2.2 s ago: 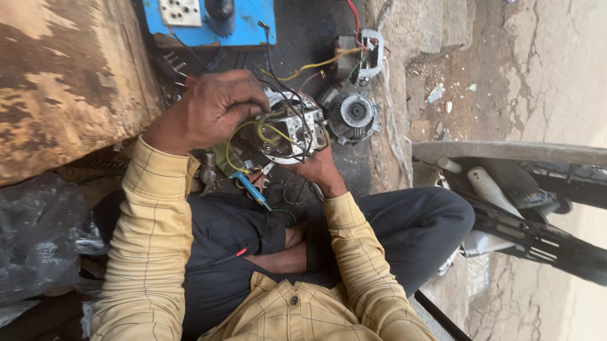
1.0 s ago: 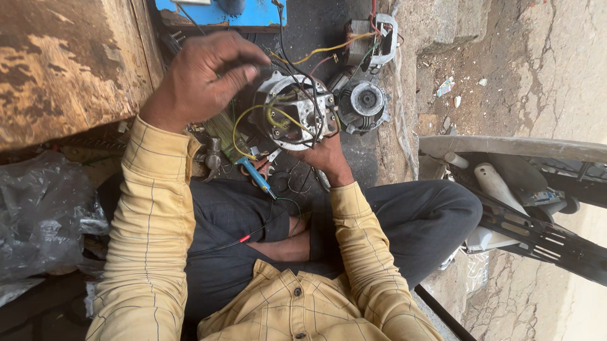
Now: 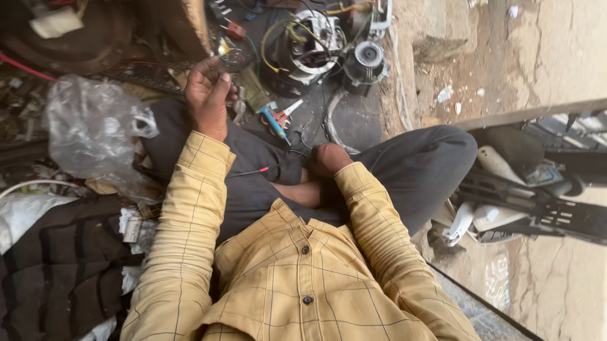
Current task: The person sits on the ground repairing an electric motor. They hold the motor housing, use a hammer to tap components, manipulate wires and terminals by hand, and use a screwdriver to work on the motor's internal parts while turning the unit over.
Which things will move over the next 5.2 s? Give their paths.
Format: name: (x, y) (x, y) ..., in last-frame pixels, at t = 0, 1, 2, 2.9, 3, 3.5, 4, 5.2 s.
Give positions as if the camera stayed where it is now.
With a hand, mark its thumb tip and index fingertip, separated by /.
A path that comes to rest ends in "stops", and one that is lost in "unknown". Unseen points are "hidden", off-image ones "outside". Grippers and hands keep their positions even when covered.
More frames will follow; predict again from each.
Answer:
electric motor with dark housing and yellow wires: (303, 49) (303, 49) (303, 49) (303, 49) (303, 49) (315, 45) (312, 44) (324, 47)
thin screwdriver with blue handle: hidden hidden hidden (212, 157) (297, 123) (348, 54) (338, 55) hidden
left hand: (233, 67)/(220, 47) (208, 179)/(198, 161) (162, 201)/(121, 187) (203, 176)/(200, 162) (279, 135)/(287, 117) (343, 61)/(337, 54) (332, 63)/(328, 55) (335, 59)/(332, 53)
right hand: (295, 160)/(309, 156) (373, 129)/(376, 118) (336, 160)/(339, 150) (487, 127)/(513, 111) (409, 110)/(433, 79) (299, 81)/(347, 5) (292, 77)/(334, 8) (297, 73)/(340, 3)

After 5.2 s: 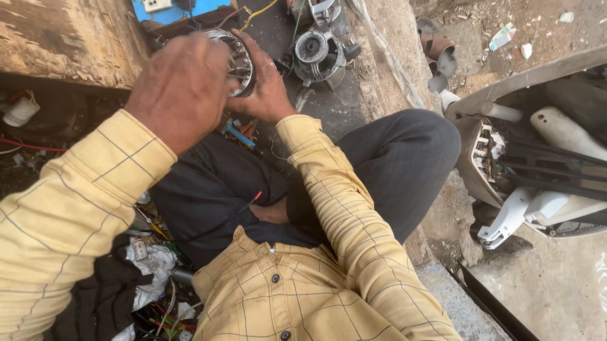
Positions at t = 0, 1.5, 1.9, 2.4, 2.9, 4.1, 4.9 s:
electric motor with dark housing and yellow wires: (230, 64) (208, 56) (208, 56) (196, 63) (208, 65) (201, 64) (203, 67)
thin screwdriver with blue handle: hidden hidden hidden hidden (284, 61) (266, 65) (273, 61)
left hand: (218, 86)/(212, 81) (240, 76)/(244, 40) (227, 100)/(165, 50) (236, 75)/(156, 14) (246, 82)/(164, 16) (243, 81)/(160, 10) (245, 84)/(161, 15)
right hand: (207, 103)/(226, 12) (244, 75)/(231, 11) (230, 69)/(209, 47) (252, 79)/(257, 72) (290, 62)/(307, 60) (273, 72)/(271, 61) (268, 53)/(269, 49)

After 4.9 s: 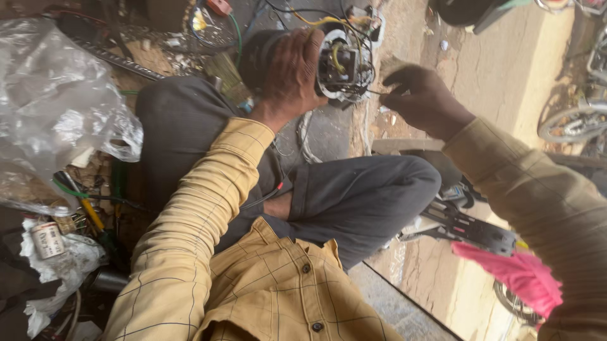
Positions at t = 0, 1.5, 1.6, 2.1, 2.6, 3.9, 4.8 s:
electric motor with dark housing and yellow wires: (321, 64) (336, 74) (331, 68) (329, 72) (326, 72) (330, 70) (334, 75)
thin screwdriver with blue handle: (383, 94) hidden hidden (368, 93) (375, 98) (381, 99) (386, 104)
left hand: (340, 95)/(333, 8) (360, 93)/(353, 26) (359, 86)/(351, 15) (355, 93)/(353, 2) (351, 97)/(348, 0) (352, 93)/(348, 5) (357, 95)/(356, 19)
right hand: (385, 87)/(382, 83) (356, 114)/(354, 111) (366, 106)/(360, 105) (356, 105)/(363, 110) (372, 102)/(370, 97) (395, 109)/(387, 102) (385, 109)/(388, 100)

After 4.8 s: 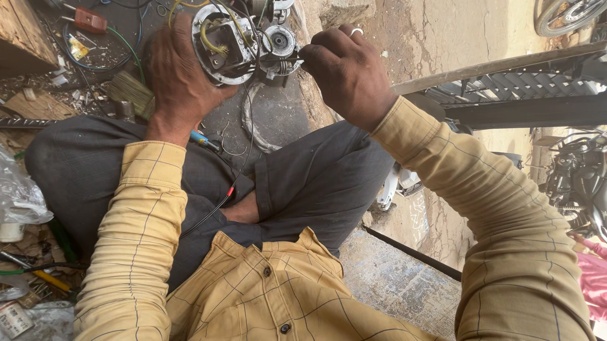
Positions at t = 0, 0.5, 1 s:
right hand: (300, 66)/(297, 54) (295, 72)/(295, 60) (299, 49)/(313, 57)

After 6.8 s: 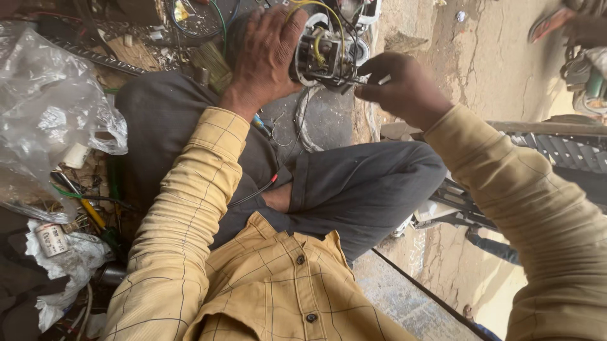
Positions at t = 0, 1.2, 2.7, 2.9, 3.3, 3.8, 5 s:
electric motor with dark housing and yellow wires: (305, 49) (308, 51) (299, 41) stops
thin screwdriver with blue handle: (364, 81) (359, 94) (345, 54) (345, 49) (346, 49) (349, 45) (348, 53)
left hand: (325, 79)/outside (335, 79)/outside (319, 63)/outside (319, 58)/outside (314, 59)/outside stops
right hand: (356, 72)/(352, 67) (348, 90)/(342, 95) (352, 68)/(355, 56) (352, 63)/(355, 48) (353, 62)/(356, 48) (357, 58)/(357, 43) (353, 65)/(349, 49)

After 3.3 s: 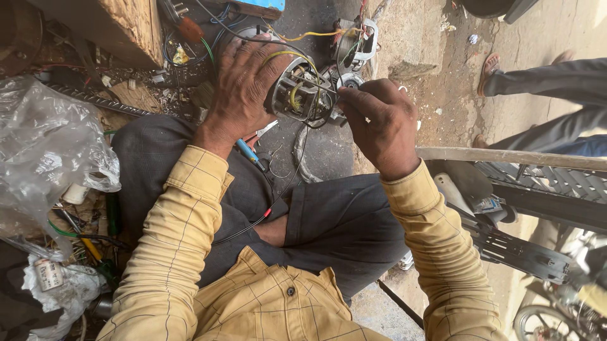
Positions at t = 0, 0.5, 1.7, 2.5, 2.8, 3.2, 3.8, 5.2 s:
right hand: (341, 104)/(342, 92) (344, 100)/(342, 88) (339, 108)/(334, 94) (341, 104)/(331, 93) (339, 108)/(330, 92) (338, 104)/(329, 98) (332, 100)/(323, 86) (333, 99)/(328, 92)

